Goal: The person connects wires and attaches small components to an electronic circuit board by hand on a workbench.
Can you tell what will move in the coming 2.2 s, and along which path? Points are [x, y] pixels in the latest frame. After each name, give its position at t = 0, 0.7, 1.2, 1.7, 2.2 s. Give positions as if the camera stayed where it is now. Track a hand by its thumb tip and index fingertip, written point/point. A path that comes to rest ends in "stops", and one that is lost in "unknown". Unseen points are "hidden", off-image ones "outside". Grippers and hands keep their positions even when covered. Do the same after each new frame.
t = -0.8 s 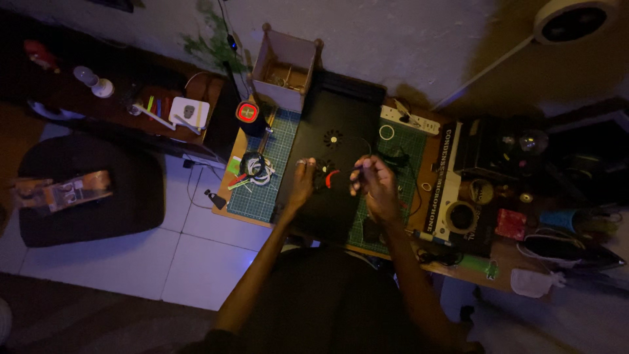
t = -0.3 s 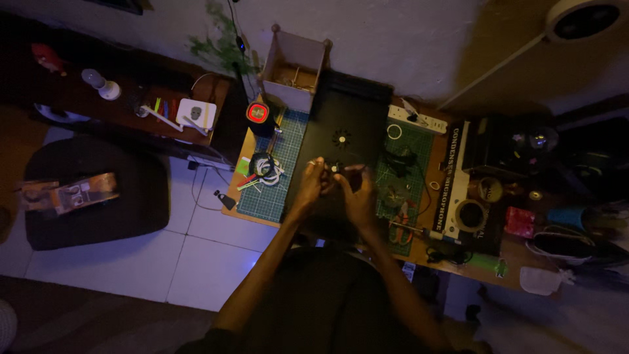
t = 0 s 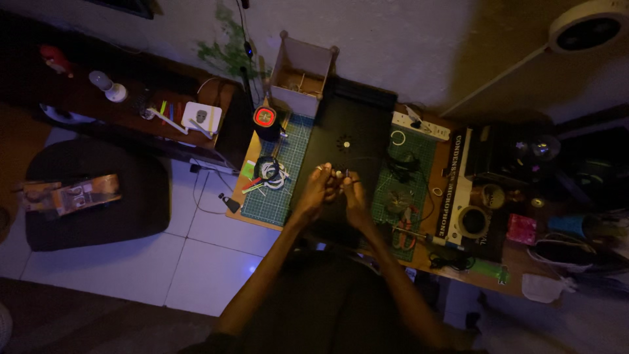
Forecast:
thin wire with small red component: [334, 181] [329, 177] [329, 185] [354, 196] [334, 187]
left hand: [328, 165]/[331, 175] [321, 155]/[324, 167] [329, 183]/[325, 188] [327, 175]/[324, 174] [324, 172]/[329, 172]
right hand: [347, 179]/[339, 177] [356, 188]/[353, 181] [381, 180]/[386, 177] [378, 181]/[371, 187] [337, 192]/[342, 189]

